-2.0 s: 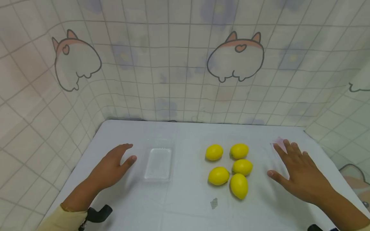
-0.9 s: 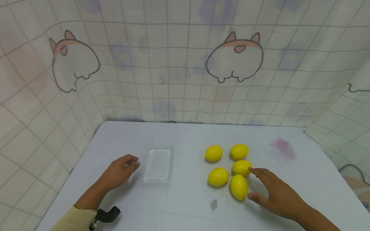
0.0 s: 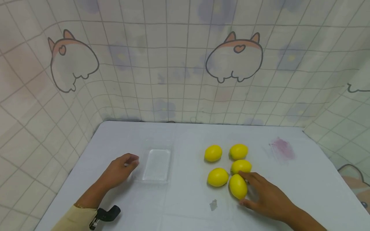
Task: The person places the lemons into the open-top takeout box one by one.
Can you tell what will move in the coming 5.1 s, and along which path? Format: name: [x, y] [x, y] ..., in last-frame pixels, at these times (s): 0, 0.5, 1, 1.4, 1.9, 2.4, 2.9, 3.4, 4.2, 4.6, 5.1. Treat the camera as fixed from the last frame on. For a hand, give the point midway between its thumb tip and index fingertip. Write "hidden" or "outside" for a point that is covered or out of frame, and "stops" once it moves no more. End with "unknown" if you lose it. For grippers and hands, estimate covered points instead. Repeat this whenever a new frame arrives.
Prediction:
yellow lemon: [238, 187] [238, 187] [237, 187] [232, 174] [217, 166] [181, 151] stops
yellow lemon: [217, 177] [217, 177] [217, 177] [217, 177] [217, 177] [217, 177] [217, 177] [217, 178] [213, 177] [202, 169] [189, 164]
right hand: [236, 184] [235, 185] [236, 185] [232, 173] [219, 165] [211, 163] [210, 171] [213, 175] [211, 174] [200, 166] [188, 161]

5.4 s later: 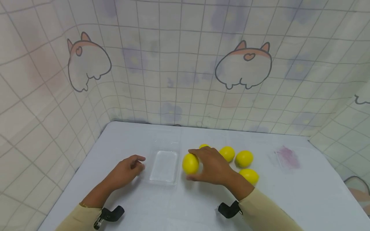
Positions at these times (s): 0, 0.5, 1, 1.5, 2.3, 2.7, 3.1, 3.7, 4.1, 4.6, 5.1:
yellow lemon: [204, 148] [204, 148] [204, 148] [204, 148] [204, 153] [205, 155] [203, 160] [199, 159] [191, 158] [180, 159] [168, 163]
yellow lemon: [191, 164] [181, 164] [174, 166] [166, 164] stops
right hand: [188, 162] [179, 162] [173, 162] [178, 160] [203, 151] [204, 152] [201, 157] [198, 156] [190, 154] [179, 156] [168, 159]

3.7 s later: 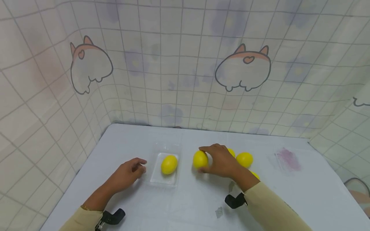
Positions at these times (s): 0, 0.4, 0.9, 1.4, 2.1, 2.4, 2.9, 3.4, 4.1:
yellow lemon: [200, 160] [192, 159] [181, 160] [169, 164] [161, 174] stops
right hand: [198, 158] [190, 156] [179, 158] [168, 160] [161, 164] [170, 164] [195, 159] [220, 160] [241, 168]

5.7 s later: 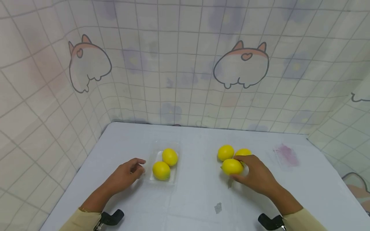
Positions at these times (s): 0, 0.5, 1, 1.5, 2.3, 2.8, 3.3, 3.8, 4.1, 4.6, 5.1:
yellow lemon: [232, 167] [220, 160] [205, 154] [192, 152] [174, 151] [168, 153] [157, 159] stops
right hand: [230, 165] [218, 158] [203, 152] [190, 150] [175, 149] [168, 150] [166, 151] [187, 148] [198, 147] [213, 147] [229, 149]

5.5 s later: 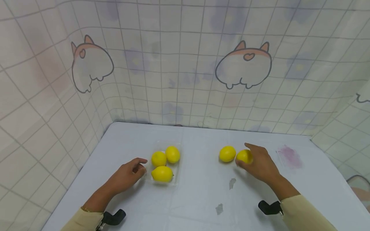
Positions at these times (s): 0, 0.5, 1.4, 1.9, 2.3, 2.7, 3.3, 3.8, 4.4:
yellow lemon: [245, 157] [244, 157] [243, 155] [232, 154] [219, 155] [208, 155] [191, 157] [182, 158] [173, 163]
right hand: [238, 151] [241, 154] [240, 153] [231, 152] [218, 153] [207, 153] [191, 155] [181, 156] [175, 159]

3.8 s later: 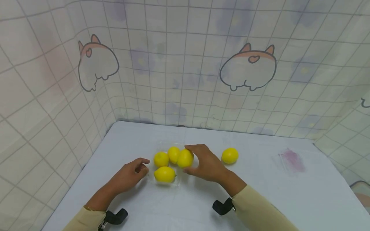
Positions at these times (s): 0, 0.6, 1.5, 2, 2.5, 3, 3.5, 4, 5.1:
yellow lemon: [185, 158] [176, 163] stops
yellow lemon: [230, 156] [230, 156] [230, 156] [230, 156] [230, 156] [229, 155] [217, 150] [205, 145] [181, 139]
right hand: [184, 156] [178, 159] [213, 150] [223, 149] [227, 151] [227, 152] [216, 147] [204, 143] [182, 138]

